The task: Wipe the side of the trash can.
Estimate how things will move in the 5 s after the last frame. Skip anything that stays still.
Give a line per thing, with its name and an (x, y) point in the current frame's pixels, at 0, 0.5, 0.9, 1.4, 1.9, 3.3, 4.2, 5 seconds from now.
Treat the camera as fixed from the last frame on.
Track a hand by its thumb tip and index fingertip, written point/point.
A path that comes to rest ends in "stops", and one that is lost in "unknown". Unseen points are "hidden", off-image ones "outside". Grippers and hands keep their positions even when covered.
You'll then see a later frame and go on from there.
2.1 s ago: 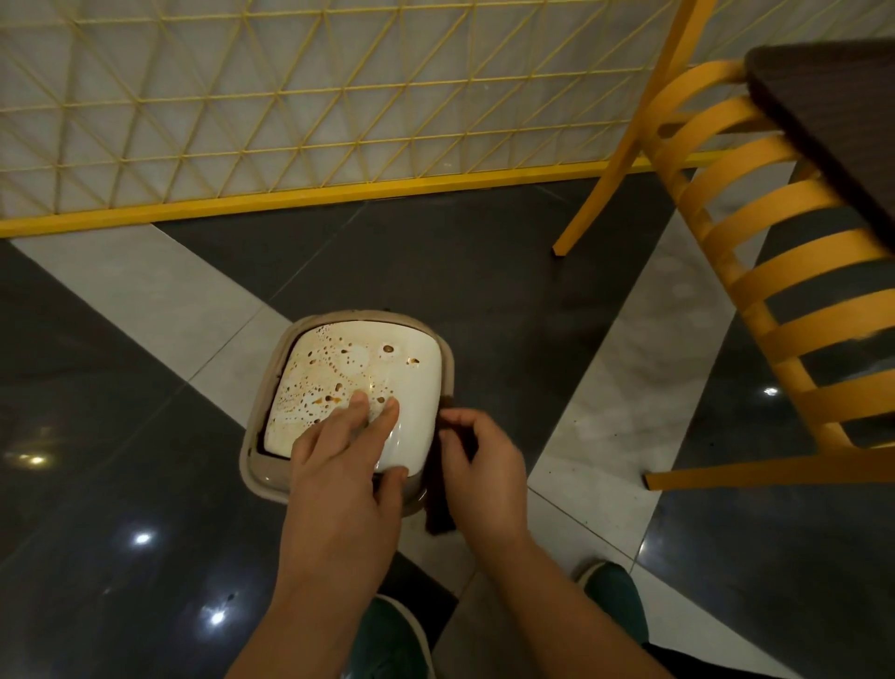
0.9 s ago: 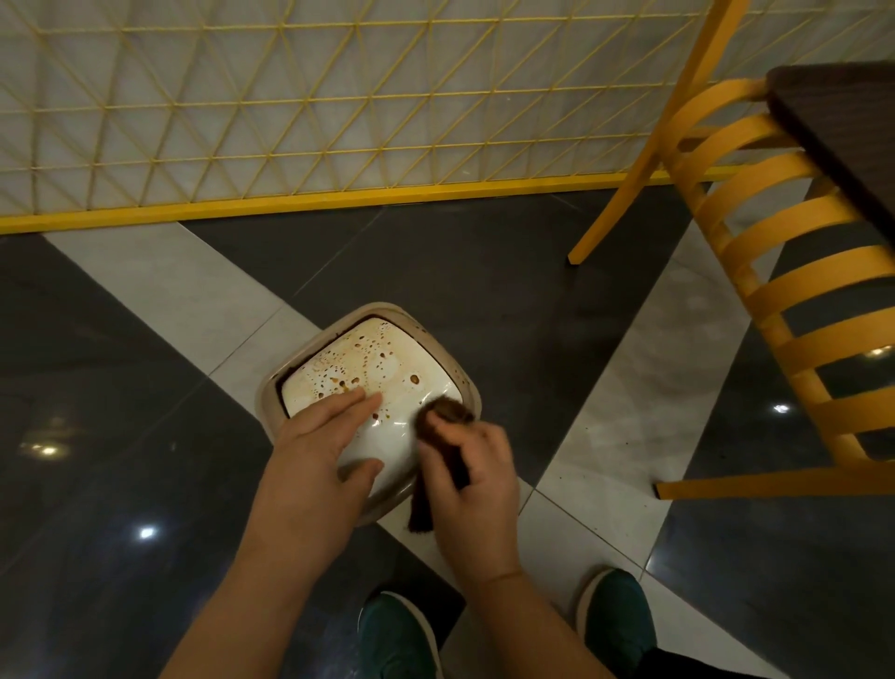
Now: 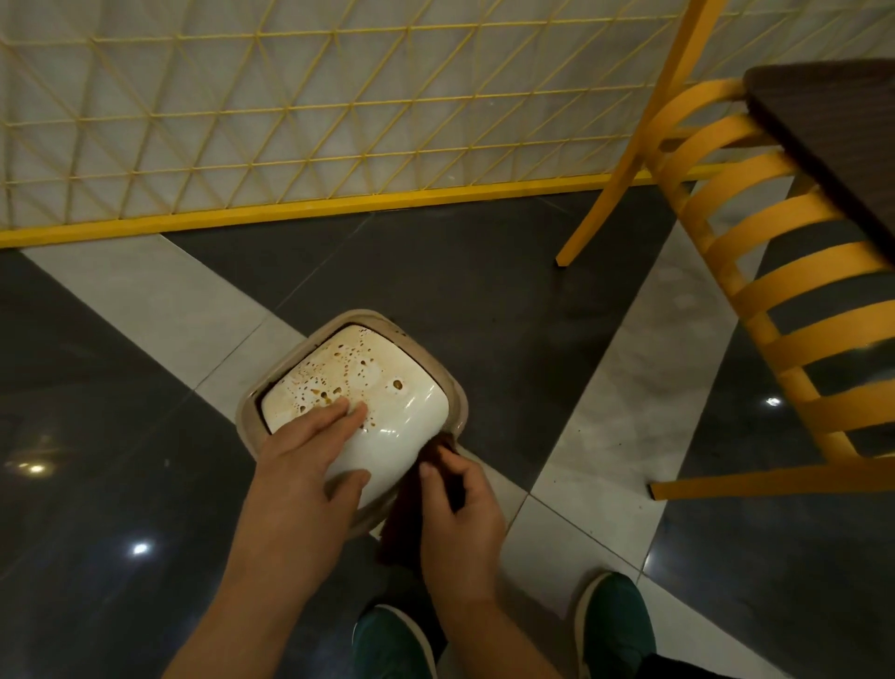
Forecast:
beige trash can with white swing lid: (352, 417) (351, 418) (350, 416) (348, 417) (345, 422) (332, 426) (323, 440) (319, 436)
dark brown cleaning cloth: (417, 501) (400, 531) (412, 515) (398, 538) (461, 418) (401, 453) (435, 538) (426, 463)
left hand: (363, 468)/(361, 393) (363, 472)/(363, 397) (364, 468)/(363, 395) (360, 468)/(359, 396) (354, 480)/(335, 385) (357, 463)/(325, 382) (368, 487)/(323, 391) (361, 476)/(332, 385)
right hand: (424, 464)/(429, 443) (413, 486)/(410, 474) (425, 466)/(425, 454) (394, 500)/(390, 486) (462, 380)/(457, 361) (389, 439)/(375, 412) (431, 486)/(422, 468) (423, 417)/(414, 402)

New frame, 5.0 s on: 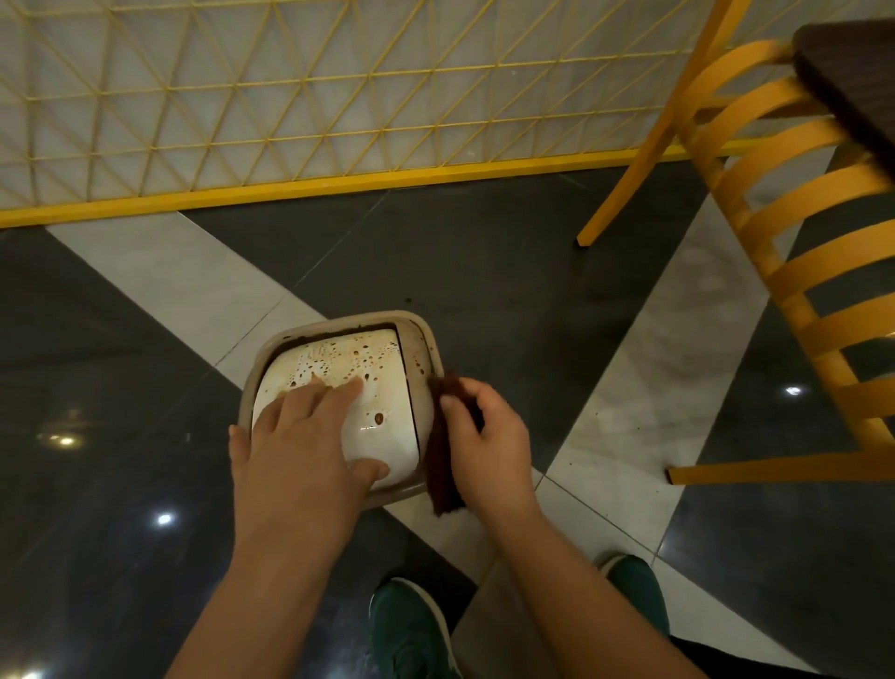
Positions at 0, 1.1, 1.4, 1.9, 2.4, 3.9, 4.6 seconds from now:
dark brown cleaning cloth: (447, 441) (441, 455) (449, 505) (453, 518) (457, 516) (503, 354) (471, 437)
left hand: (383, 452)/(354, 362) (372, 448)/(348, 353) (401, 455)/(366, 358) (396, 461)/(373, 369) (407, 456)/(374, 369) stops
right hand: (445, 395)/(435, 380) (441, 413)/(431, 395) (462, 425)/(447, 436) (454, 468)/(458, 451) (446, 470)/(447, 465) (512, 343)/(558, 299) (451, 454)/(465, 416)

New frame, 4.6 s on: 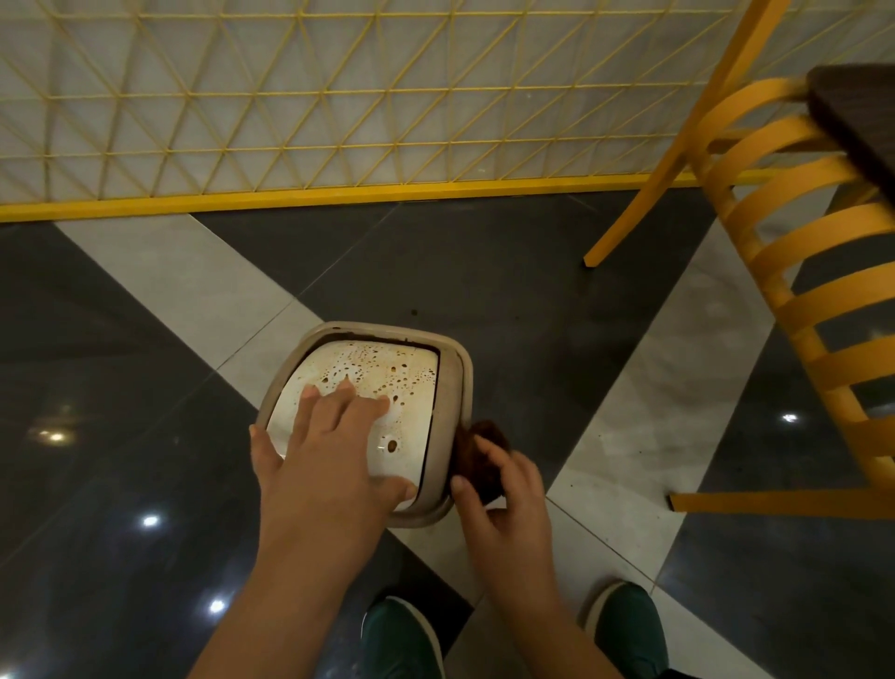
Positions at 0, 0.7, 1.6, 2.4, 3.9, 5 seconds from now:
beige trash can with white swing lid: (365, 423) (362, 423) (362, 422) (362, 423) (349, 416) (364, 453)
dark brown cleaning cloth: (478, 456) (472, 468) (478, 360) (471, 380) (463, 477) (462, 481)
left hand: (415, 469)/(386, 377) (414, 468)/(383, 380) (415, 469)/(389, 382) (414, 466)/(384, 377) (399, 455)/(370, 371) (415, 491)/(391, 393)
right hand: (457, 473)/(472, 434) (456, 456)/(466, 445) (467, 356)/(477, 335) (468, 371)/(461, 350) (454, 452)/(452, 441) (444, 485)/(450, 461)

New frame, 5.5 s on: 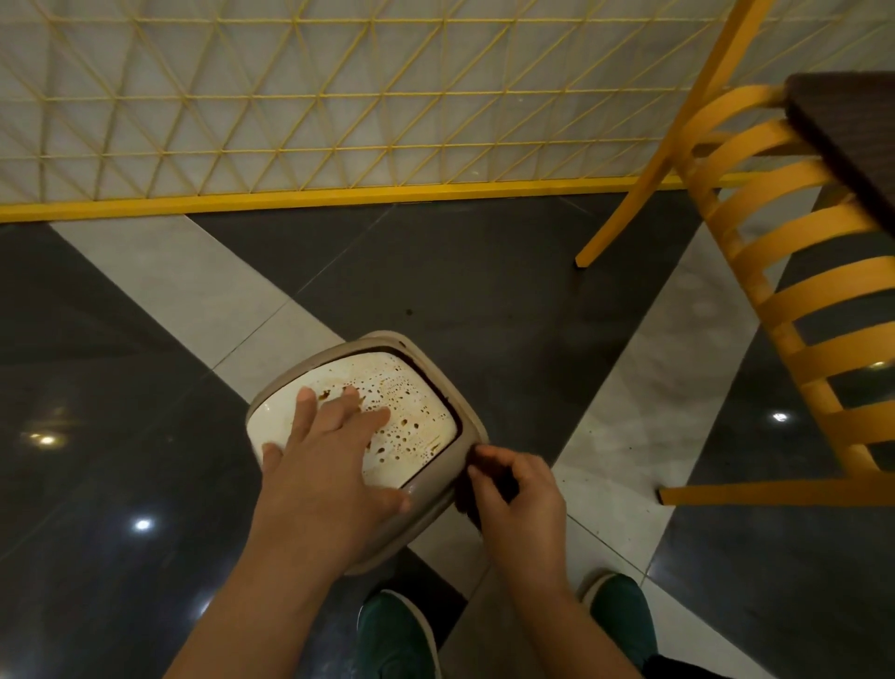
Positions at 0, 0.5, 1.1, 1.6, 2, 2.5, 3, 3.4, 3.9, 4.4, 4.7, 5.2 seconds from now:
beige trash can with white swing lid: (364, 445) (365, 443) (360, 437) (368, 439) (378, 435) stops
dark brown cleaning cloth: (482, 486) (464, 508) (491, 423) (482, 515) (461, 509) (464, 523) (465, 517) (471, 492) (494, 390) (487, 375) (436, 365) (460, 366)
left hand: (412, 486)/(388, 388) (415, 478)/(386, 386) (415, 472)/(385, 382) (360, 487)/(335, 365) (379, 487)/(319, 374) (379, 492)/(333, 376) (378, 490)/(334, 376) (377, 489)/(333, 373) (377, 490)/(339, 374) stops
right hand: (476, 464)/(473, 444) (456, 500)/(453, 480) (484, 406)/(489, 394) (470, 480)/(472, 476) (447, 518)/(449, 497) (450, 519)/(453, 500) (454, 512)/(459, 496) (460, 484)/(465, 469) (487, 381)/(493, 364) (481, 368)/(484, 350) (435, 357)/(426, 335) (457, 353)/(452, 331)

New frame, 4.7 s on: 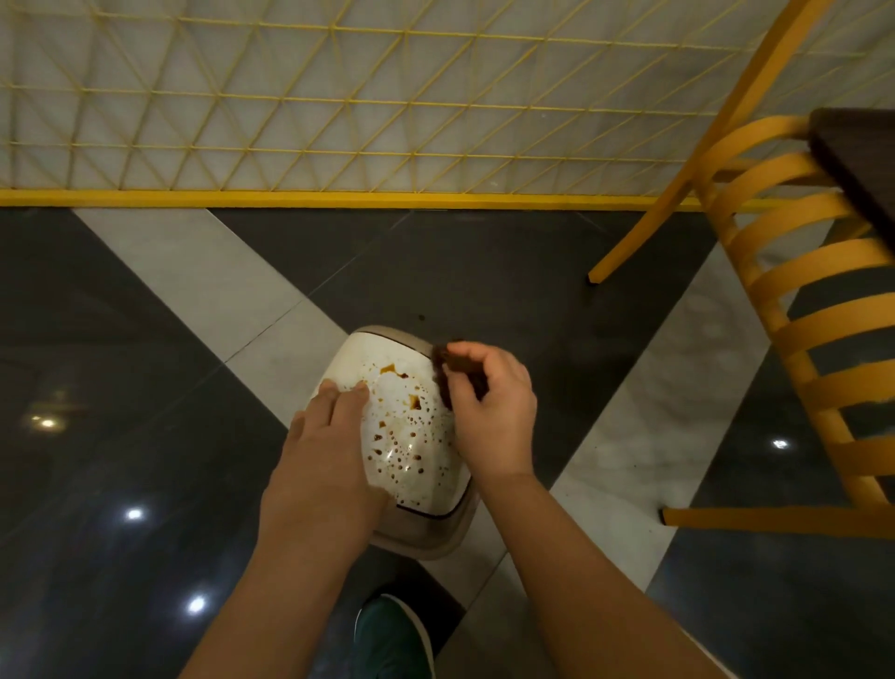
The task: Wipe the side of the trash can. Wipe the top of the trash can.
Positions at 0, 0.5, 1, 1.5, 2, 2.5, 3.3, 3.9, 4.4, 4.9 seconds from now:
beige trash can with white swing lid: (400, 440) (399, 439) (402, 435) (417, 437) stops
dark brown cleaning cloth: (456, 374) (478, 376) (495, 421) (496, 480) (467, 461) (446, 459) (445, 448) (471, 489) (452, 476) (451, 449)
right hand: (455, 366)/(448, 344) (476, 363)/(472, 342) (494, 404)/(484, 390) (492, 473)/(491, 454) (461, 455)/(463, 431) (442, 465)/(438, 446) (441, 460)/(433, 427) (472, 496)/(461, 472) (452, 481)/(442, 452) (448, 461)/(443, 428)

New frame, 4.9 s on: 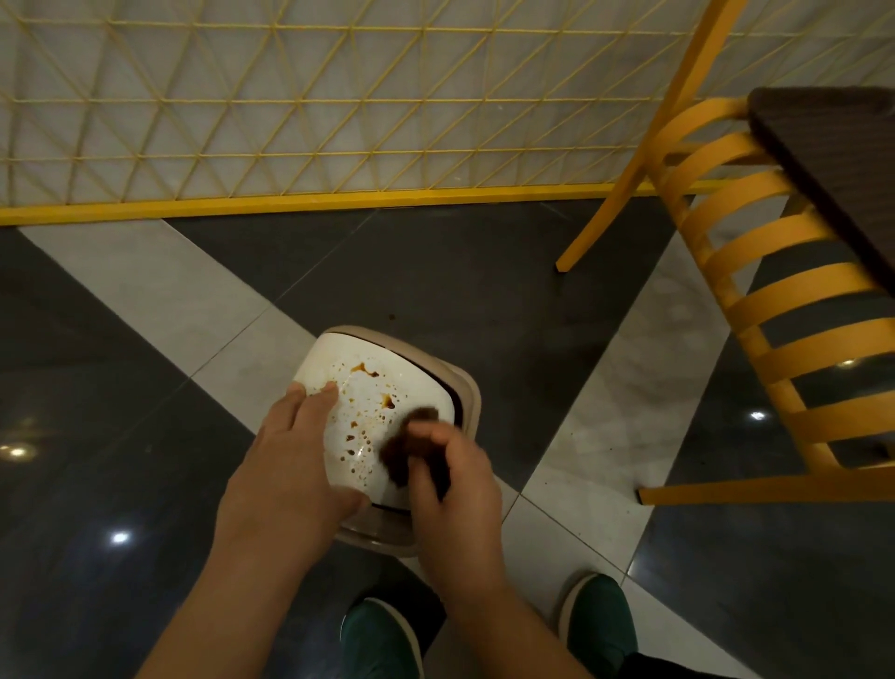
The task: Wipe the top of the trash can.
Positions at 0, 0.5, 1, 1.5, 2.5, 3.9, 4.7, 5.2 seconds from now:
beige trash can with white swing lid: (382, 438) (382, 435) (379, 434) (383, 438) (370, 448) (400, 447) (400, 457) (400, 459)
dark brown cleaning cloth: (411, 448) (441, 443) (437, 428) (392, 413) (420, 426) (358, 476) (421, 436) (437, 396)
left hand: (367, 494)/(329, 375) (375, 491)/(332, 372) (375, 484)/(316, 360) (371, 477)/(322, 362) (331, 431)/(323, 366) (323, 436)/(337, 378) (332, 437)/(343, 381) (333, 438)/(347, 382)
right hand: (411, 460)/(401, 428) (438, 444)/(431, 416) (439, 426)/(429, 400) (401, 426)/(373, 405) (426, 432)/(401, 423) (364, 507)/(341, 487) (396, 465)/(410, 402) (432, 417)/(424, 373)

